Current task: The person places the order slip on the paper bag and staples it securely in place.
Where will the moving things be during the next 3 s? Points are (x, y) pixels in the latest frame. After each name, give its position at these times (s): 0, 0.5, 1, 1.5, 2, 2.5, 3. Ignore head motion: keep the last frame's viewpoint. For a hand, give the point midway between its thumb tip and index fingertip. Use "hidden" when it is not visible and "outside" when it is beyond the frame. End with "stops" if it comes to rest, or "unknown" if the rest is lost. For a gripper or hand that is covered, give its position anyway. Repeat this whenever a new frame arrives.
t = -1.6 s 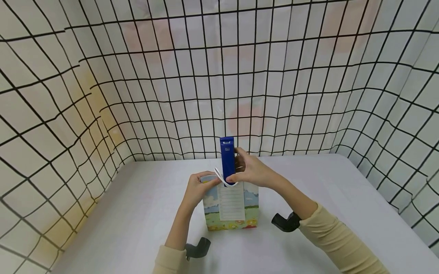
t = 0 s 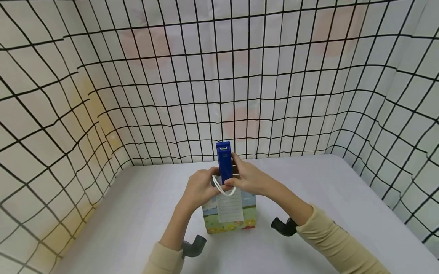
blue stapler: (225, 162) (226, 161) (225, 160) (226, 160) (234, 157) (245, 152) (263, 145)
right hand: (228, 165) (231, 164) (231, 166) (230, 165) (235, 160) (248, 151) (270, 142)

